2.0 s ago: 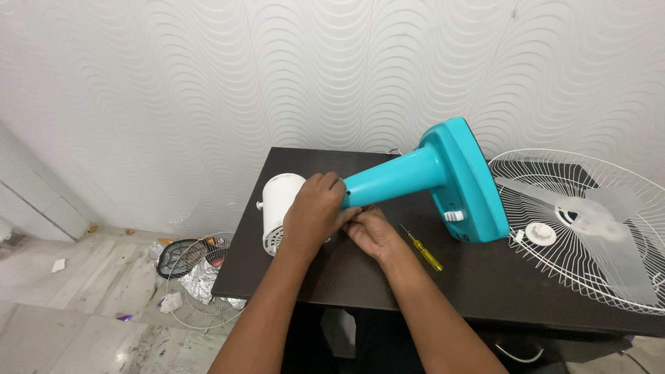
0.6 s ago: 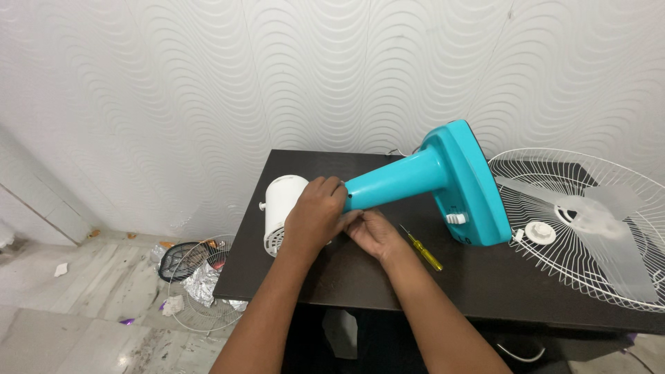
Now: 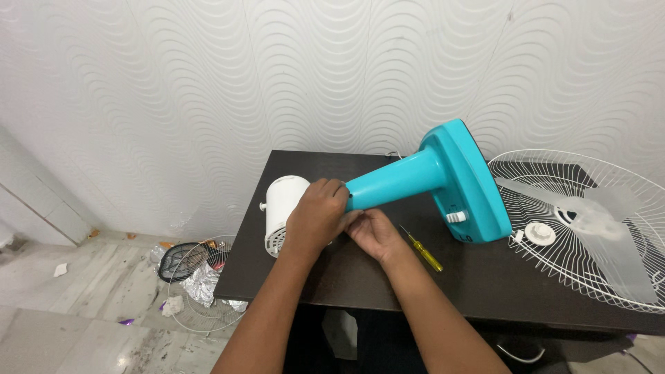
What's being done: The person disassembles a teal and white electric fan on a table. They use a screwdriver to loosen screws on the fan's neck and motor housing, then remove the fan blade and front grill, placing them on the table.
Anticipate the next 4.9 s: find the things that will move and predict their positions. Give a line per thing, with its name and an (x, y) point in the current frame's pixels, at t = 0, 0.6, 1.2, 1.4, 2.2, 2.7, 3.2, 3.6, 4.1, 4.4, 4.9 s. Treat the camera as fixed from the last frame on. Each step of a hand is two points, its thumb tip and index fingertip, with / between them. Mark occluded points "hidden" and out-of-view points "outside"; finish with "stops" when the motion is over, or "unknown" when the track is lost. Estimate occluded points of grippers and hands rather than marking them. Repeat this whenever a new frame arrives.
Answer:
teal and white fan body: (397, 181) (395, 179) (392, 184) (392, 186) (389, 184) (385, 179) (379, 172) (384, 191) (390, 187) stops
left hand: (356, 214)/(345, 196) (356, 212)/(345, 196) (359, 216)/(347, 204) (362, 224)/(344, 209) (324, 257)/(314, 212) (313, 227)/(313, 194) (297, 189)/(295, 161) (314, 187)/(310, 167) (313, 175)/(267, 130) (335, 213)/(285, 167) (335, 213)/(292, 173)
right hand: (356, 203)/(354, 199) (349, 212)/(350, 199) (385, 239)/(384, 241) (391, 239)/(388, 235) (358, 220)/(348, 199) (354, 213)/(342, 187) (347, 197)/(335, 174) (349, 209)/(343, 184) (348, 211)/(345, 187) (349, 214)/(347, 191) (361, 225)/(348, 187)

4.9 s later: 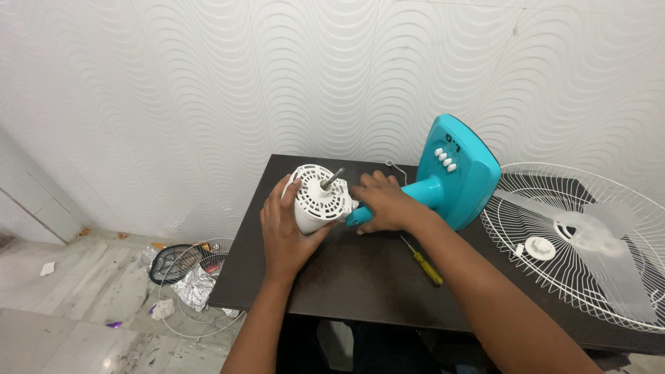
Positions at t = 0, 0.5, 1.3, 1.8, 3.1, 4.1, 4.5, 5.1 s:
right hand: (362, 235)/(351, 196) (382, 254)/(366, 253) (363, 235)/(367, 231) (360, 230)/(361, 223) (355, 230)/(359, 225) (353, 226)/(357, 230) stops

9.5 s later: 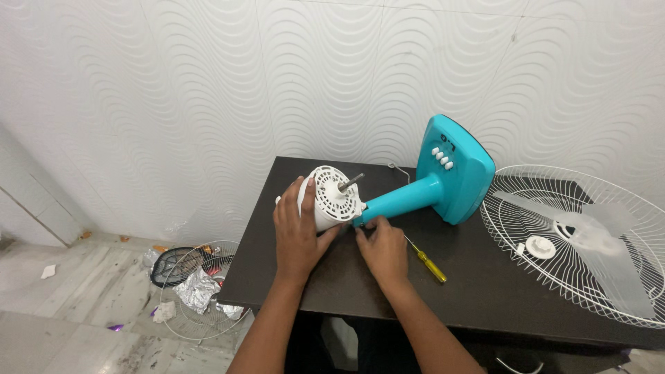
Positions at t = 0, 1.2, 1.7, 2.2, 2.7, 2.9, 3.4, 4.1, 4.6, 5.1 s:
teal and white fan body: (401, 201) (402, 201) (399, 201) (401, 196) (404, 189) (402, 190) (408, 188) (402, 192) stops
left hand: (344, 225)/(310, 180) (344, 225)/(310, 181) (342, 228)/(312, 183) (335, 217)/(281, 183) (327, 213)/(270, 189) (330, 218)/(266, 184) (355, 192)/(359, 172) (358, 212)/(350, 195) (352, 207)/(349, 196) (353, 208)/(348, 197)
right hand: (358, 231)/(369, 229) (360, 225)/(364, 235) (385, 219)/(385, 189) (380, 214)/(377, 188) (383, 205)/(384, 179) (382, 206)/(382, 179) (385, 205)/(384, 179) (385, 208)/(391, 187) (366, 211)/(368, 203) (361, 211)/(365, 206)

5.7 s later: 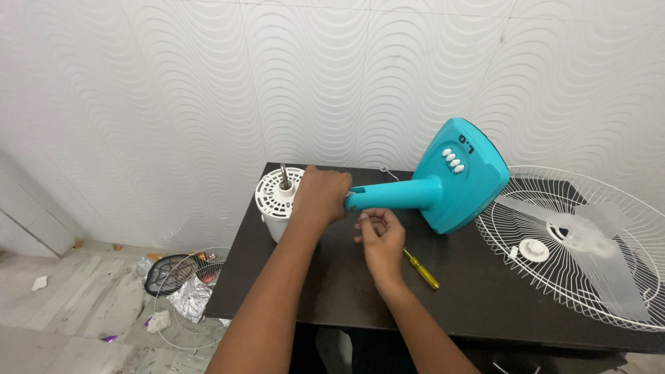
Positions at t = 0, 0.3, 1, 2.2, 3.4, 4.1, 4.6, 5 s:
right hand: (361, 214)/(360, 214) (352, 228)/(354, 219) (352, 218)/(355, 210) (348, 226)/(356, 209) stops

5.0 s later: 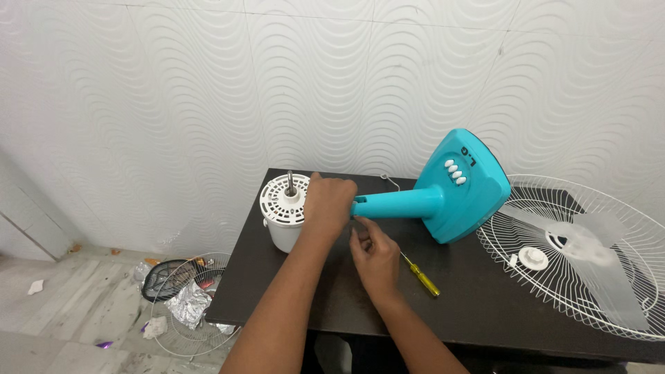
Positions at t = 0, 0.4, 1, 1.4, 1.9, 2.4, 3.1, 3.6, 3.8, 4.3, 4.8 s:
yellow-handled screwdriver: (419, 273) (419, 273) (419, 273) (419, 273) (419, 273) (419, 273) (419, 273) (419, 273) (419, 273) (408, 243) (375, 202)
left hand: (345, 201)/(344, 202) (345, 202)/(344, 203) (346, 202)/(344, 204) (344, 206)/(347, 203) (344, 212)/(348, 207) (340, 222)/(344, 203) (336, 246)/(325, 192) (354, 242)/(336, 196) (355, 236)/(338, 217) (358, 236)/(340, 217) (358, 236)/(339, 211)
right hand: (353, 231)/(357, 216) (351, 233)/(357, 222) (353, 232)/(356, 218) (393, 208)/(377, 224) (393, 192)/(380, 203) (388, 195)/(379, 201) (394, 204)/(389, 205) (392, 204)/(384, 204) (392, 220)/(386, 223) (411, 252)/(417, 245) (376, 203)/(375, 195)

